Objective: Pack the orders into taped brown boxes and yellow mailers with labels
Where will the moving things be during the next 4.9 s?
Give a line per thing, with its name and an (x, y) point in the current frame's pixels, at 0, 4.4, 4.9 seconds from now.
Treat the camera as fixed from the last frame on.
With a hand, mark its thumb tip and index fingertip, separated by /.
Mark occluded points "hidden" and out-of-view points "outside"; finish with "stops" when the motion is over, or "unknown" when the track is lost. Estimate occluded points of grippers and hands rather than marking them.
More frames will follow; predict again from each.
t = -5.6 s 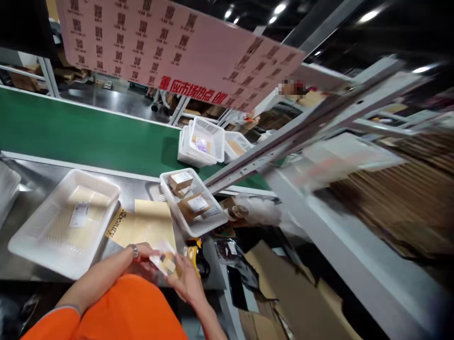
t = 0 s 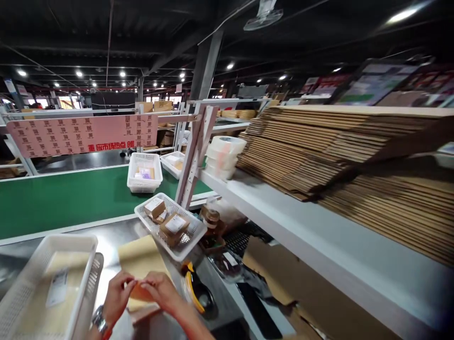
large yellow mailer: (143, 266) (138, 279) (138, 289)
left hand: (137, 273)/(137, 281) (129, 314)/(140, 302) outside/(145, 325)
right hand: (139, 280)/(144, 292) outside unknown

